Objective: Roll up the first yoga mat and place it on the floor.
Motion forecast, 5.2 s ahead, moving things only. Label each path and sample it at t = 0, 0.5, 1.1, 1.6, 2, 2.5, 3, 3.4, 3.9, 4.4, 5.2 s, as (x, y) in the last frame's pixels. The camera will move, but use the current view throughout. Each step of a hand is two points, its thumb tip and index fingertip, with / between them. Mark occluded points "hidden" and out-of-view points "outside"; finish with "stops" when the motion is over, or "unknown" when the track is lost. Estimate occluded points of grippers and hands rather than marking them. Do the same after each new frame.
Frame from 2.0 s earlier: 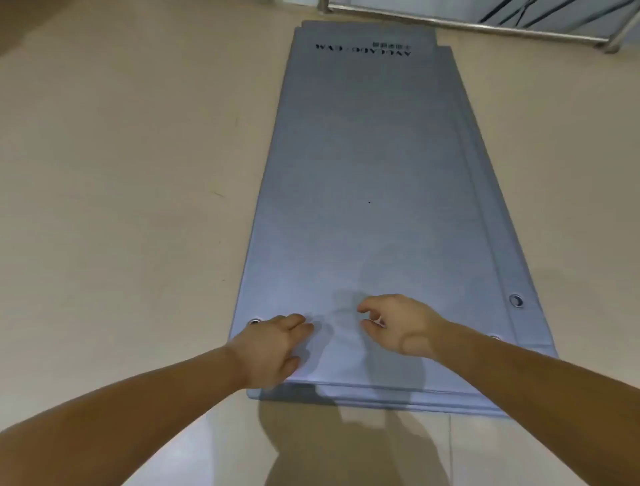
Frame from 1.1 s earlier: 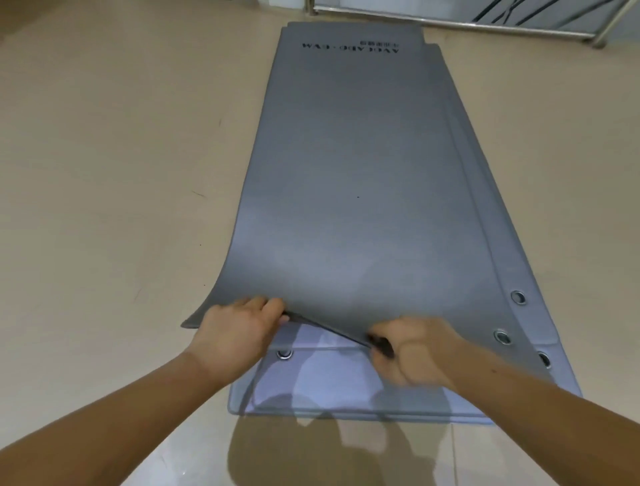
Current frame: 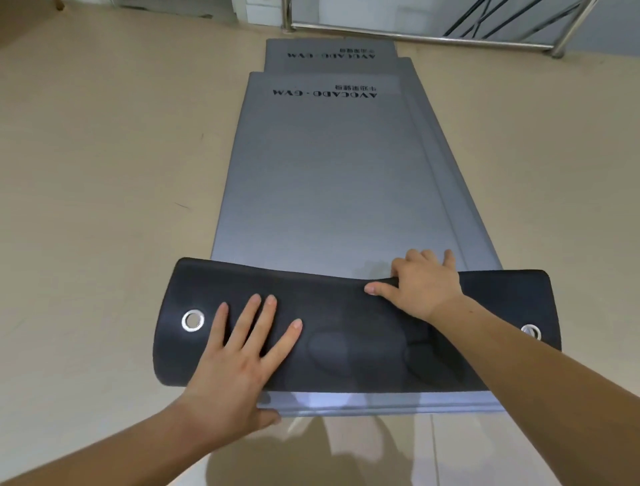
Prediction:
gray yoga mat with black underside: (345, 246) (333, 242) (333, 257) (332, 242) (333, 240) (321, 261) (327, 240) (305, 293) (301, 270) (299, 295) (301, 287)
left hand: (276, 426)/(284, 326) (272, 376)/(289, 308) (260, 362)/(271, 297) (276, 368)/(279, 281) (271, 341)/(284, 297) (259, 398)/(253, 305) (250, 312)/(257, 264) (236, 363)/(253, 306) (253, 366)/(246, 275) (223, 366)/(250, 315) (229, 348)/(238, 271)
right hand: (367, 282)/(399, 282) (360, 374)/(345, 287) (373, 370)/(351, 359) (336, 292)/(338, 259) (352, 344)/(340, 275) (353, 326)/(328, 278) (328, 314)/(319, 233) (334, 349)/(301, 284) (298, 296)/(306, 266) (329, 349)/(312, 283) (288, 317)/(286, 254)

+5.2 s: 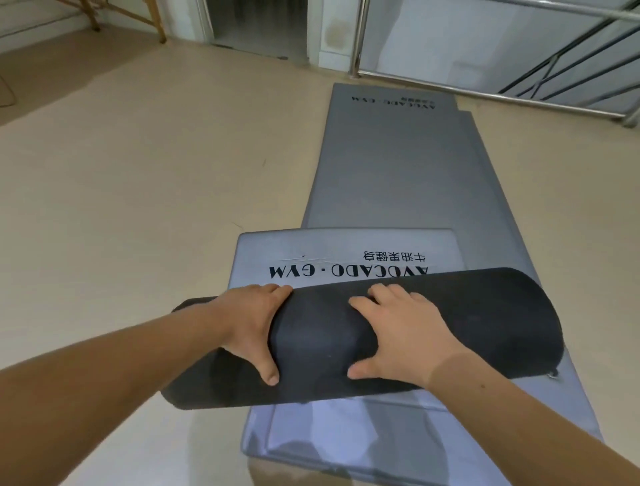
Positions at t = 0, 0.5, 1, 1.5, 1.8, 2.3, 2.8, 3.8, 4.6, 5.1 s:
gray yoga mat with black underside: (355, 331) (356, 311) (360, 278) (340, 312) (323, 299) (160, 280) (173, 256) (118, 222) (75, 218) (59, 219)
left hand: (280, 385)/(293, 303) (269, 410)/(280, 318) (278, 324)/(286, 251) (312, 365)/(292, 315) (292, 334)/(268, 291) (144, 318)/(107, 315) (182, 295)/(142, 280) (108, 347)/(80, 264) (100, 305)/(71, 252) (89, 308)/(27, 270)
right hand: (343, 363)/(346, 294) (361, 360)/(353, 266) (380, 362)/(380, 289) (375, 305)/(414, 270) (311, 320)/(354, 308) (155, 296)/(222, 270) (189, 275)/(226, 262) (89, 271)/(174, 256) (99, 264)/(110, 254) (94, 286)/(123, 274)

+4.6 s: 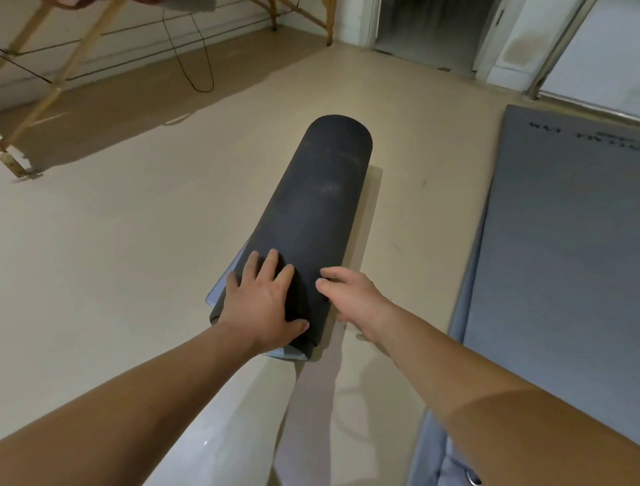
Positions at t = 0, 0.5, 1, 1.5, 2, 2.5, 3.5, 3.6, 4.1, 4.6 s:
gray yoga mat with black underside: (308, 225) (294, 223) (271, 216) (255, 230) (271, 232) (280, 230) (259, 230) (259, 232) (252, 231) (247, 232)
left hand: (314, 318)/(296, 256) (304, 318)/(257, 263) (210, 308)/(219, 259) (172, 338)/(191, 286) (275, 314)/(254, 288) (265, 301)/(242, 266) (239, 294)/(209, 262) (234, 291)/(207, 267) (228, 289)/(201, 265) (221, 303)/(198, 281)
right hand: (322, 277)/(322, 265) (312, 297)/(324, 286) (255, 272)/(284, 282) (225, 288)/(290, 264) (286, 309)/(288, 294) (286, 303)/(307, 278) (272, 296)/(295, 290) (275, 294)/(297, 290) (273, 295)/(293, 291) (269, 299)/(283, 298)

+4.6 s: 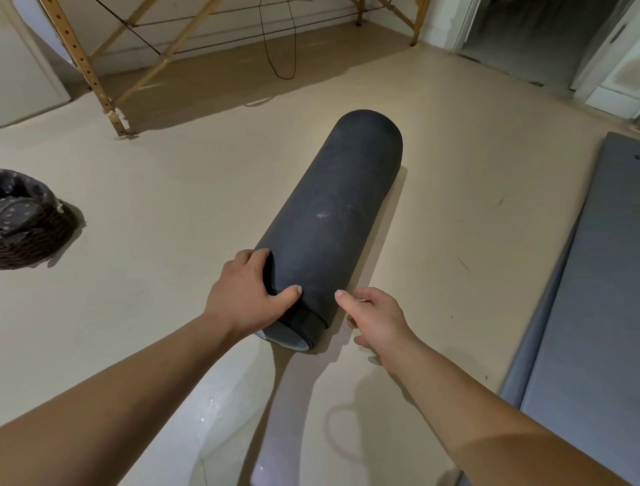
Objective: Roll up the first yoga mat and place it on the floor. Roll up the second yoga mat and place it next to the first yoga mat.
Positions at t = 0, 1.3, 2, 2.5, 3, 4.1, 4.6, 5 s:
gray yoga mat with black underside: (330, 220) (354, 229) (384, 248) (459, 276) (419, 254) (358, 205) (346, 206) (345, 199)
left hand: (301, 284)/(276, 259) (298, 291)/(279, 268) outside/(480, 466) (524, 380)/(505, 315) (414, 312)/(369, 259) (321, 260)/(304, 229) (305, 255)/(286, 223) (316, 250)/(292, 220)
right hand: (342, 289)/(351, 292) (334, 286)/(372, 265) (504, 434)/(511, 439) outside (470, 352)/(462, 338) (333, 245)/(379, 248) (340, 260)/(356, 265) (345, 258)/(360, 258)

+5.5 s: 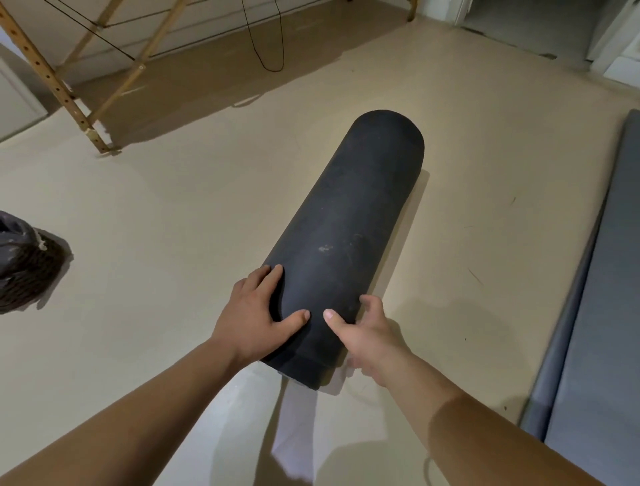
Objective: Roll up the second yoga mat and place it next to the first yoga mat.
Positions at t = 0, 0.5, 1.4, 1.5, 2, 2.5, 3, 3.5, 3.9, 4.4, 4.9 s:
gray yoga mat with black underside: (340, 235) (333, 232) (424, 290) stops
gray yoga mat with black underside: (610, 296) (610, 296) (610, 296) outside outside outside outside outside outside outside outside
left hand: (307, 308)/(280, 261) (321, 311)/(318, 285) outside outside outside outside outside outside outside outside outside
right hand: (329, 309)/(360, 295) (356, 315)/(367, 309) outside outside outside outside outside outside outside outside outside

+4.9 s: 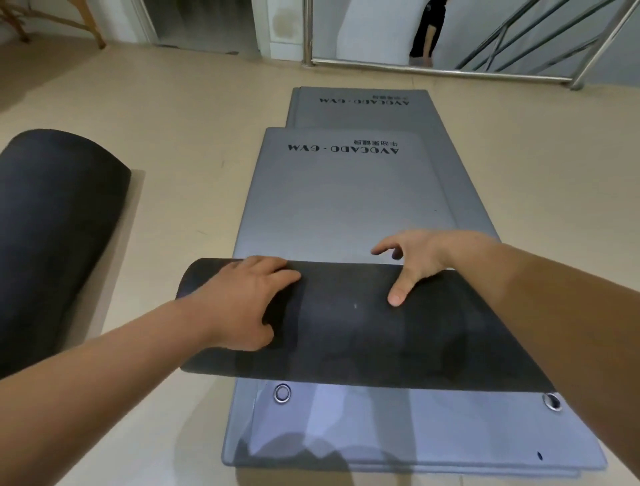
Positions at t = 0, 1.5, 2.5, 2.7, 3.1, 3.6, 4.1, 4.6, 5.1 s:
gray yoga mat with black underside: (350, 271) (340, 305) (347, 272) (347, 267) (343, 260) (318, 347) (324, 302) (319, 280) (303, 294)
left hand: (273, 329)/(300, 265) (279, 388)/(293, 312) (283, 351)/(292, 265) (293, 334)/(290, 249) (293, 324)/(297, 248) (248, 380)/(283, 324) (270, 372)/(260, 271) (250, 324)/(257, 247) (262, 311)/(257, 263)
right hand: (390, 309)/(373, 256) (389, 358)/(348, 279) (356, 323)/(340, 232) (345, 324)/(335, 243) (352, 313)/(336, 245) (373, 363)/(323, 278) (319, 257)/(339, 250) (324, 269)/(337, 254) (338, 246)/(367, 256)

